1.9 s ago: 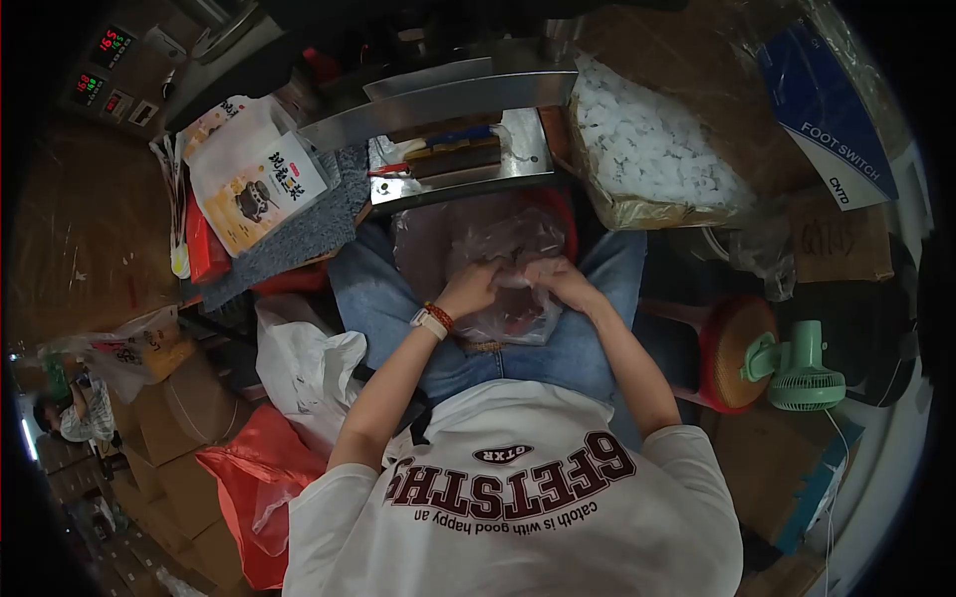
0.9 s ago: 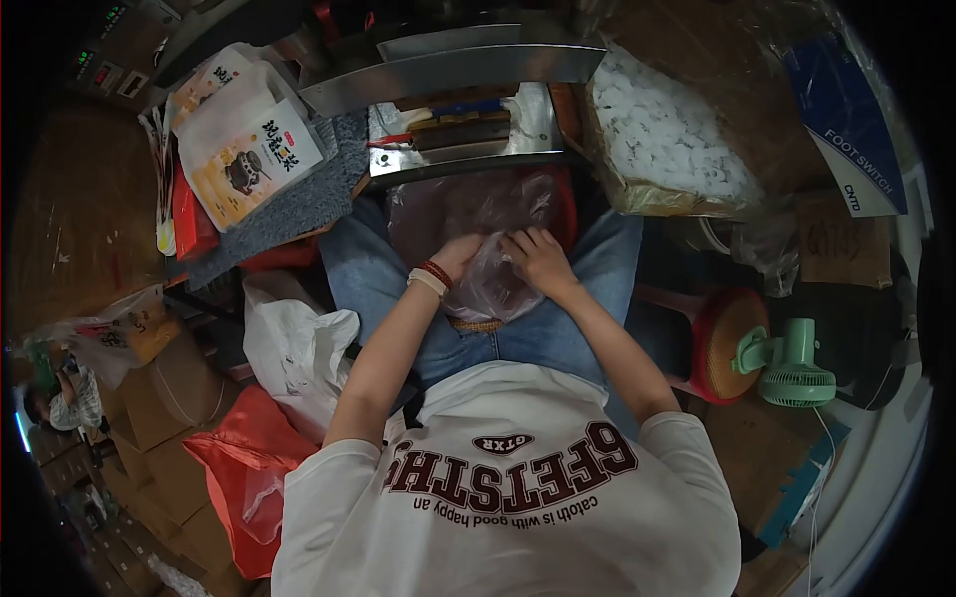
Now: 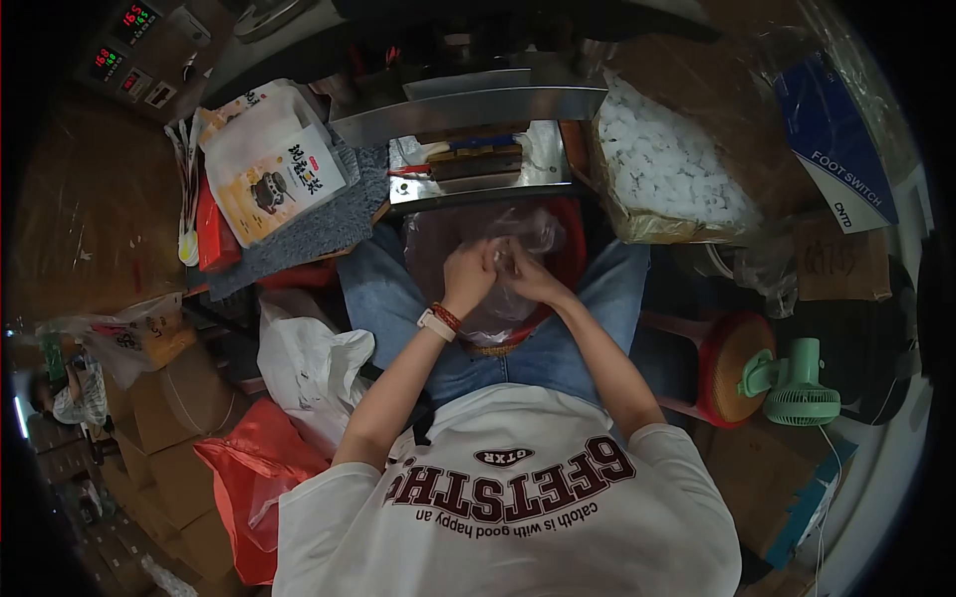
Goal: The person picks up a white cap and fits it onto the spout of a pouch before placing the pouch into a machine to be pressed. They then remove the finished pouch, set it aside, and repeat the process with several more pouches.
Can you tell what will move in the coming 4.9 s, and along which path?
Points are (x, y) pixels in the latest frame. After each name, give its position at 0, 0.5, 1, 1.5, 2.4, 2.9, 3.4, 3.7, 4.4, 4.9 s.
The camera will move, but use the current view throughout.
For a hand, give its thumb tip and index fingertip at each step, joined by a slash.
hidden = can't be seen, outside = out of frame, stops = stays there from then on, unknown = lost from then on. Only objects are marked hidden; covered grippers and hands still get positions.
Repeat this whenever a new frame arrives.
clear plastic bag: (503, 284) (506, 295) (502, 279) (496, 292) (501, 308) (538, 334) outside outside hidden hidden
left hand: (490, 243)/(486, 248) (510, 267)/(510, 251) (476, 251)/(478, 251) (496, 258)/(496, 251) (516, 254)/(524, 258) (541, 303)/(550, 318) outside outside outside unknown
right hand: (500, 258)/(497, 256) (513, 252)/(507, 280) (521, 265)/(509, 269) (498, 260)/(494, 259) (517, 281)/(513, 275) (528, 287)/(526, 286) (429, 366)/(397, 343) (375, 477)/(353, 485) (442, 447)/(417, 445) (559, 377)/(544, 370)

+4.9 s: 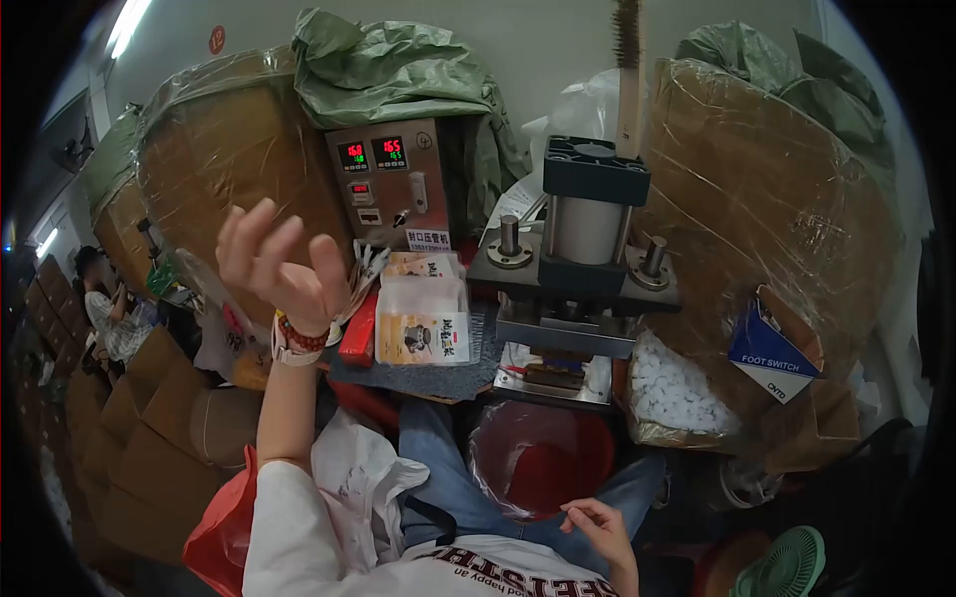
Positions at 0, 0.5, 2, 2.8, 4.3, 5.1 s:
left hand: (310, 245)/(281, 232) (403, 343)/(395, 314) outside (483, 530)/(474, 535) (442, 524)/(449, 515) (411, 567)/(435, 552)
right hand: (571, 512)/(561, 508) (579, 487)/(569, 482) outside (541, 553)/(549, 551) (488, 530)/(493, 525) (550, 575)/(540, 555)

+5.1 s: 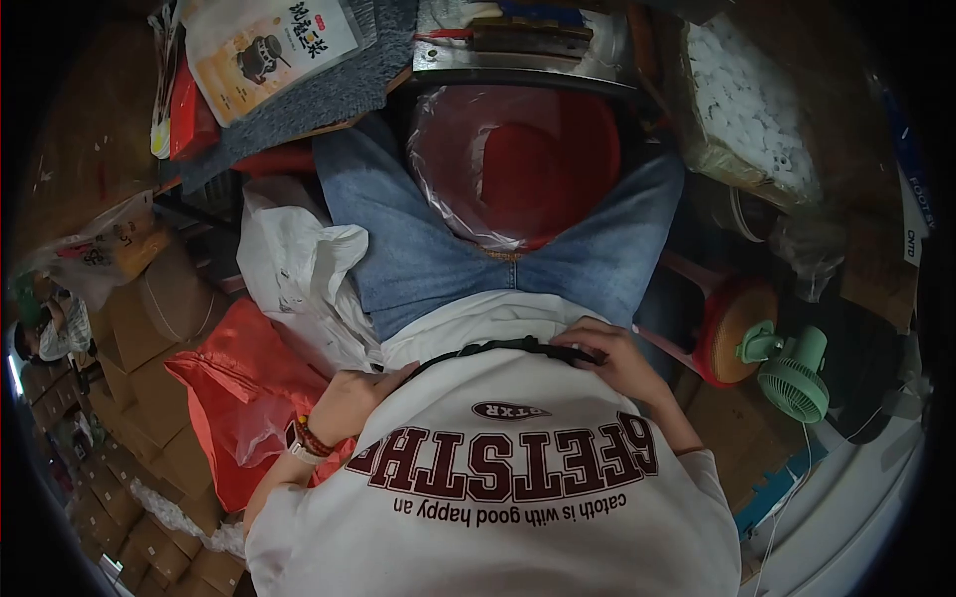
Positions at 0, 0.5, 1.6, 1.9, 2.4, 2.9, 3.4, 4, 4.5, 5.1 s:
clear plastic liner bag: (456, 157) (456, 157) (456, 157) (456, 157) (456, 157) (442, 153) (497, 163) (498, 168) (503, 175) (503, 175)
bunch of spouted pouches: (163, 75) (163, 75) (163, 75) (163, 75) (163, 75) (163, 75) (163, 75) (163, 75) (169, 45) (379, 136)
left hand: (393, 398)/(413, 364) (347, 328)/(343, 275) (413, 161)/(413, 155) (422, 168)/(425, 155) (407, 154)/(403, 145) (461, 187)/(462, 189) (428, 124)/(416, 114) (427, 135)/(421, 124) (171, 74)/(152, 85) (299, 201)/(261, 161)
right hand: (568, 369)/(552, 342) (646, 320)/(638, 301) (600, 162)/(619, 150) (606, 158)/(619, 150) (607, 156)/(618, 146) (489, 185)/(466, 155) (578, 229)/(569, 213) (566, 69)/(571, 56) (619, 168)/(618, 151) (586, 205)/(578, 197)

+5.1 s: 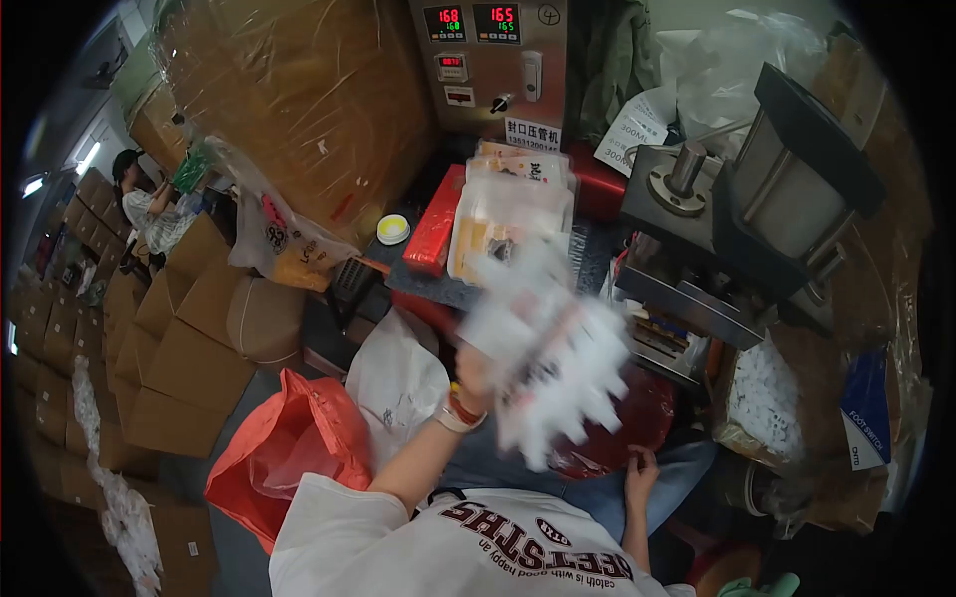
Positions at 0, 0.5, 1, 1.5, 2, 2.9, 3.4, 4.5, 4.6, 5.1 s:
bunch of spouted pouches: (545, 355) (588, 403) (588, 403) (588, 403) hidden hidden hidden hidden hidden hidden
printed pouch: (508, 231) (508, 231) (525, 269) (590, 344) (654, 388) (682, 352) (682, 352) hidden hidden hidden
printed pouch: hidden hidden hidden (527, 257) (527, 257) (558, 324) (653, 382) (675, 351) (675, 351) hidden
printed pouch: hidden hidden hidden hidden hidden (537, 254) (537, 254) (579, 346) (594, 361) (637, 384)
white spout cap: hidden hidden (759, 387) (669, 388) (654, 349) hidden hidden hidden hidden hidden
white spout cap: hidden hidden hidden hidden hidden (733, 365) (687, 359) (684, 327) (684, 324) hidden
left hand: (512, 369)/(504, 332) (575, 245)/(564, 203) (542, 312)/(536, 267) (557, 369)/(581, 355) (631, 382)/(625, 396) (533, 350)/(556, 333) (623, 399)/(629, 390) (558, 370)/(591, 350) (569, 381)/(610, 365) (651, 348)/(652, 351)
right hand: (635, 455)/(633, 448) (746, 442)/(746, 432) (755, 391)/(762, 379) (670, 406)/(682, 388) (724, 389)/(740, 367) (691, 399)/(711, 388) (665, 401)/(681, 372) (635, 393)/(648, 370) (635, 407)/(644, 381) (753, 380)/(758, 366)

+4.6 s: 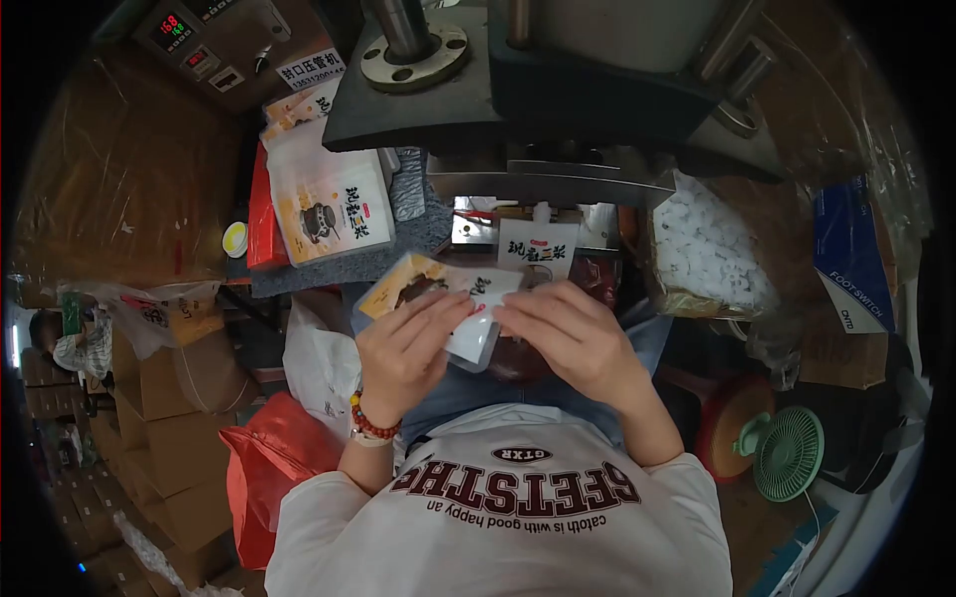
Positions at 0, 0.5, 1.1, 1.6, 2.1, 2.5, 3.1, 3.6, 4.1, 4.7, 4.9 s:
printed pouch: (444, 303) (534, 285) (535, 273) hidden hidden hidden hidden hidden hidden hidden hidden
printed pouch: (333, 209) (333, 209) (363, 259) (454, 313) (534, 279) (537, 271) (537, 271) hidden hidden hidden hidden
printed pouch: hidden hidden (331, 204) (331, 204) (331, 204) (337, 215) (375, 265) (522, 323) (546, 279) (558, 316) (558, 316)
printed pouch: hidden hidden hidden hidden hidden hidden (335, 202) (335, 202) (335, 202) (365, 263) (361, 258)
white spout cap: hidden hidden (689, 242) (516, 319) hidden hidden hidden hidden hidden hidden hidden
white spout cap: hidden hidden hidden hidden hidden hidden (666, 266) (557, 292) (556, 273) (555, 250) (555, 244)
white spout cap: hidden hidden hidden hidden hidden hidden hidden hidden hidden (686, 250) (655, 274)
left hand: (433, 332)/(466, 299) (530, 241)/(537, 240) (373, 298)/(376, 261) (447, 332)/(475, 309) (530, 233)/(539, 242) (395, 264)/(366, 214) (383, 294)/(392, 263) (507, 326)/(512, 316) (534, 242)/(541, 244) (368, 292)/(376, 262) (363, 281)/(371, 262)
right hand: (514, 343)/(506, 314) (682, 239)/(683, 220) (679, 233)/(686, 221) (539, 339)/(528, 306) (663, 239)/(667, 220) (669, 254)/(669, 236) (655, 281)/(663, 254) (552, 322)/(561, 274) (664, 251)/(667, 234) (675, 252)/(689, 233) (655, 289)/(665, 268)

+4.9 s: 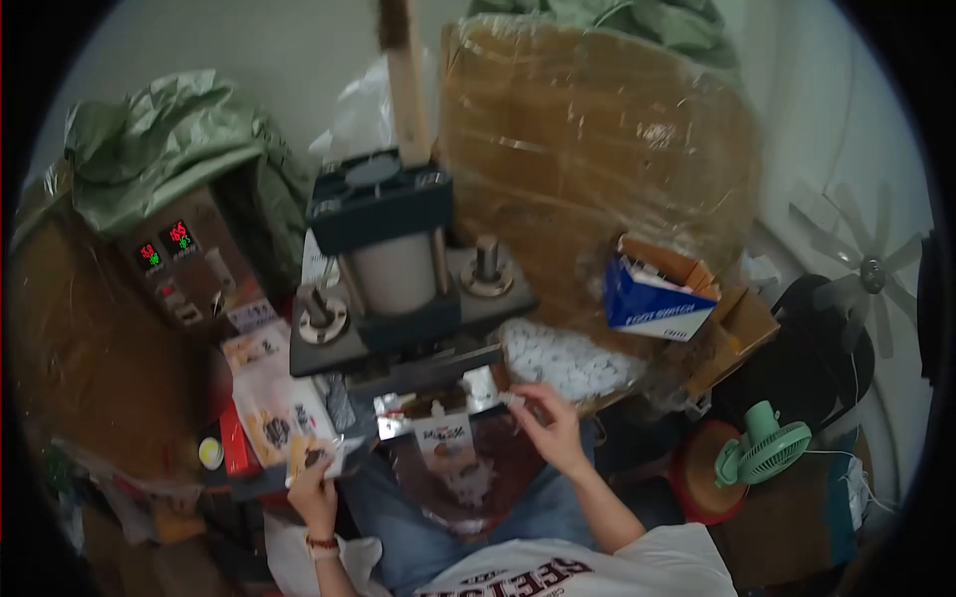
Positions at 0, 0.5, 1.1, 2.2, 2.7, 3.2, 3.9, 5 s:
printed pouch: (318, 457) (398, 466) (416, 451) (423, 429) (423, 429) hidden hidden hidden
printed pouch: (284, 418) (284, 418) (284, 418) (326, 463) (428, 453) (443, 437) (432, 423) hidden
printed pouch: hidden hidden hidden (291, 416) (291, 416) (291, 416) (389, 465) (452, 446)
white spout cap: (511, 400) (444, 469) (451, 453) hidden hidden hidden hidden hidden
white spout cap: hidden hidden hidden (483, 406) (435, 433) (430, 416) (424, 394) hidden
white spout cap: hidden hidden hidden hidden hidden hidden (421, 456) (430, 392)
left hand: (324, 477)/(326, 460) (391, 492)/(402, 470) (414, 483)/(425, 464) (333, 485)/(336, 466) (429, 474)/(432, 461) (424, 414)/(425, 415) (388, 481)/(399, 456) (436, 416)/(442, 414)
right hand: (516, 409)/(515, 393) (462, 478)/(447, 464) (466, 463)/(458, 446) (497, 415)/(489, 394) (449, 449)/(432, 420) (526, 380)/(517, 362) (435, 463)/(428, 446) (528, 376)/(530, 358)

